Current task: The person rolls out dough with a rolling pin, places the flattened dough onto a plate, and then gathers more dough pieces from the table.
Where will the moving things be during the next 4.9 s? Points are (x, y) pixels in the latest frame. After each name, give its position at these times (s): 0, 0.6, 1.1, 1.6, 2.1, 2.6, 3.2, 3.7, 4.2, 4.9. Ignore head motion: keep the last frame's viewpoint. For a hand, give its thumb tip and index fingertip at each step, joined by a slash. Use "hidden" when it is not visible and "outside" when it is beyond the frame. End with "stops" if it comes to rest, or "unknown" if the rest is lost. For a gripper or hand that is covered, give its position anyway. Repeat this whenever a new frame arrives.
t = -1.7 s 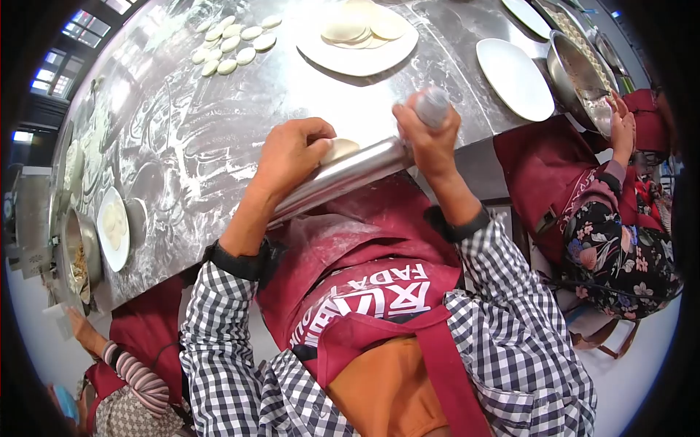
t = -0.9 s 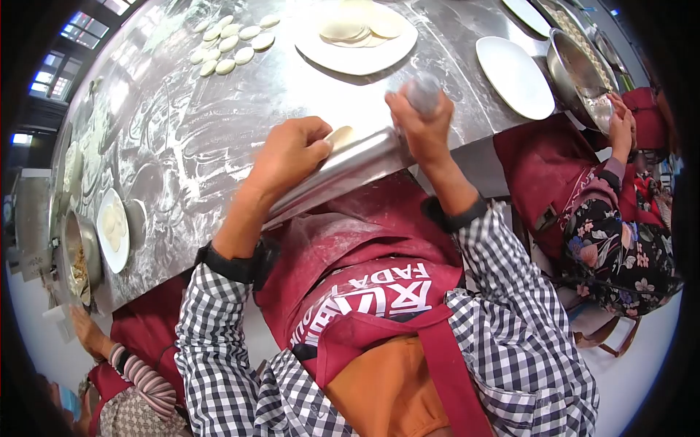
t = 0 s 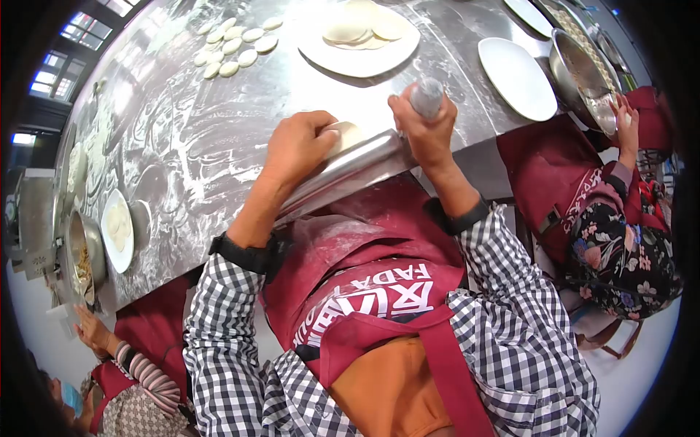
steel rolling pin with upright handle: (346, 167) (347, 168) (344, 166) (341, 163) (336, 155) (344, 176) (338, 178) (334, 178) (332, 186) (342, 185)
round dough wrapper: (343, 137) (346, 135) (341, 136) (342, 133) (348, 124) (370, 33) stops
dough piece rolled into a wrapper: hidden hidden hidden hidden hidden hidden hidden (314, 32) (293, 75) (334, 164)
left hand: (333, 132)/(331, 130) (333, 129)/(333, 127) (326, 134)/(328, 126) (330, 136)/(334, 131) (333, 125)/(337, 123) (297, 50)/(295, 44) (311, 13)/(317, 2) (305, 34)/(307, 30) (280, 77)/(288, 73) (321, 157)/(318, 150)
right hand: (390, 102)/(403, 102) (391, 102)/(405, 103) (388, 99)/(402, 99) (383, 90)/(398, 92) (371, 76)/(384, 76) (393, 111)/(412, 113) (395, 136)/(413, 129) (390, 132)/(407, 126) (389, 136)/(405, 126) (402, 119)/(417, 121)

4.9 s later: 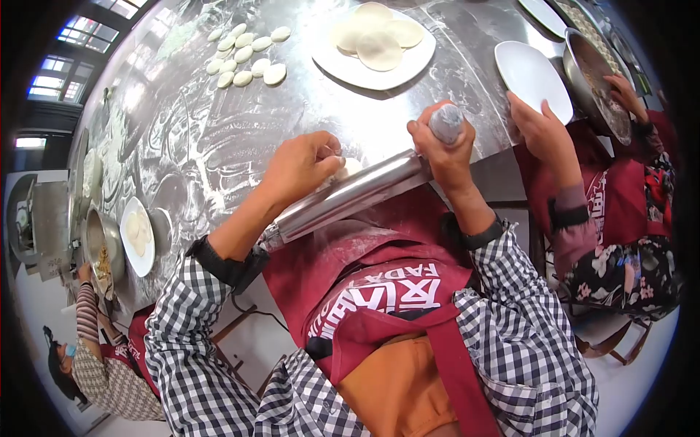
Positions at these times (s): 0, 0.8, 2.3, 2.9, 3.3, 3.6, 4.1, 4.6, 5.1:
steel rolling pin with upright handle: (355, 190) (381, 219) (353, 164) (357, 161) (364, 175) (368, 176) (358, 169) (350, 162) (351, 161)
dough piece rolled into a wrapper: (348, 168) (364, 189) hidden hidden (366, 151) (370, 148) (360, 137) (356, 131) (356, 131)
left hand: (335, 163)/(332, 155) (351, 181)/(350, 174) (349, 138)/(350, 133) (350, 133)/(351, 132) (348, 153)/(352, 149) (354, 147)/(354, 145) (348, 140)/(348, 138) (343, 135)/(345, 132) (343, 136)/(345, 129)
right hand: (410, 126)/(425, 128) (431, 219)/(448, 212) (380, 87)/(396, 86) (386, 89)/(396, 81) (400, 112)/(415, 114) (405, 115)/(419, 116) (399, 105)/(412, 107) (381, 85)/(393, 84) (381, 85)/(394, 86)

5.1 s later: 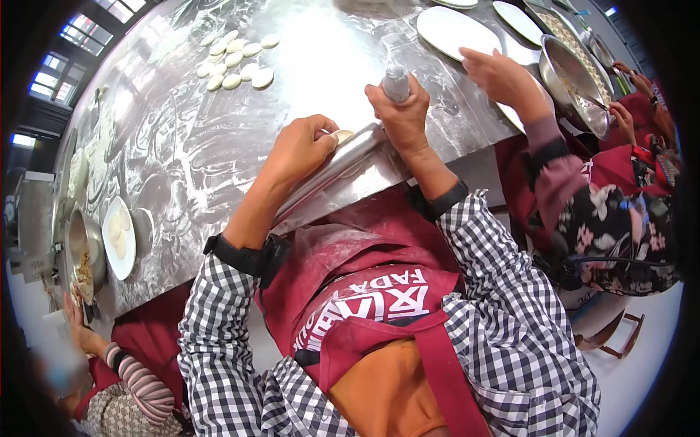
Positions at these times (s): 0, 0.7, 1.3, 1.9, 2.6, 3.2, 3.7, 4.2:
steel rolling pin with upright handle: (337, 166) (342, 178) (344, 185) (342, 190) (344, 192) (338, 190) (345, 189) (343, 193)
dough piece rolled into a wrapper: (342, 137) (345, 148) (339, 157) (330, 158) (331, 132) (404, 28) stops
dough piece rolled into a wrapper: (262, 78) (262, 78) (262, 78) (262, 78) (262, 78) (305, 115) (333, 163) (345, 163)
left hand: (330, 141)/(332, 135) (333, 147)/(334, 141) (330, 148)/(334, 145) (322, 148)/(331, 143) (336, 116)/(336, 115) (302, 123)/(305, 108) (328, 158)/(324, 148) (332, 156)/(335, 152)
right hand: (369, 91)/(382, 92) (385, 112)/(397, 113) (394, 127)/(407, 126) (394, 129)/(408, 132) (397, 131)/(413, 134) (391, 124)/(409, 128) (392, 127)/(409, 130) (392, 132)/(405, 132)

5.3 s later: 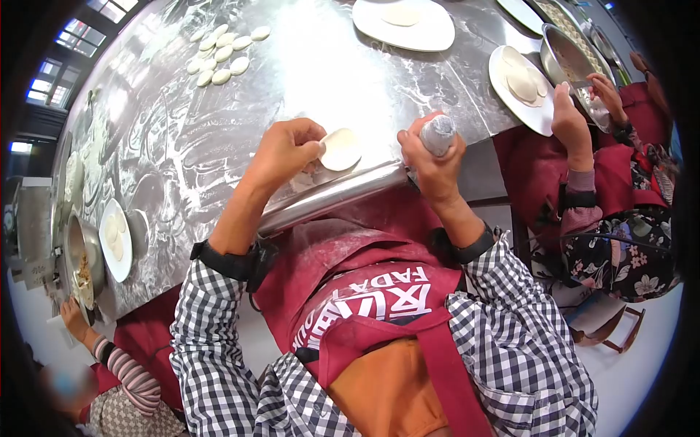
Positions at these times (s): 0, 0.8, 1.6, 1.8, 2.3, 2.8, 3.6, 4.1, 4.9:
steel rolling pin with upright handle: (343, 192) (331, 161) (341, 179) (341, 185) (342, 190) (342, 187) (335, 184) (340, 189) (320, 180)
dough piece rolled into a wrapper: (340, 150) (341, 130) (343, 146) (335, 150) (337, 148) (336, 145) (318, 151) (338, 129) (386, 21)
left hand: (320, 149)/(324, 144) (327, 131)/(330, 125) (329, 143)/(331, 139) (326, 147)/(332, 141) (328, 144)/(334, 140) (326, 139)/(330, 136) (307, 152)/(310, 142) (335, 127)/(332, 125) (212, 50)/(189, 48)
right hand: (398, 131)/(412, 132) (361, 82)/(376, 82) (386, 112)/(399, 113) (391, 125)/(406, 124) (394, 130)/(410, 131) (396, 129)/(410, 129) (390, 118)/(404, 118) (397, 131)/(415, 134) (380, 134)/(398, 128)

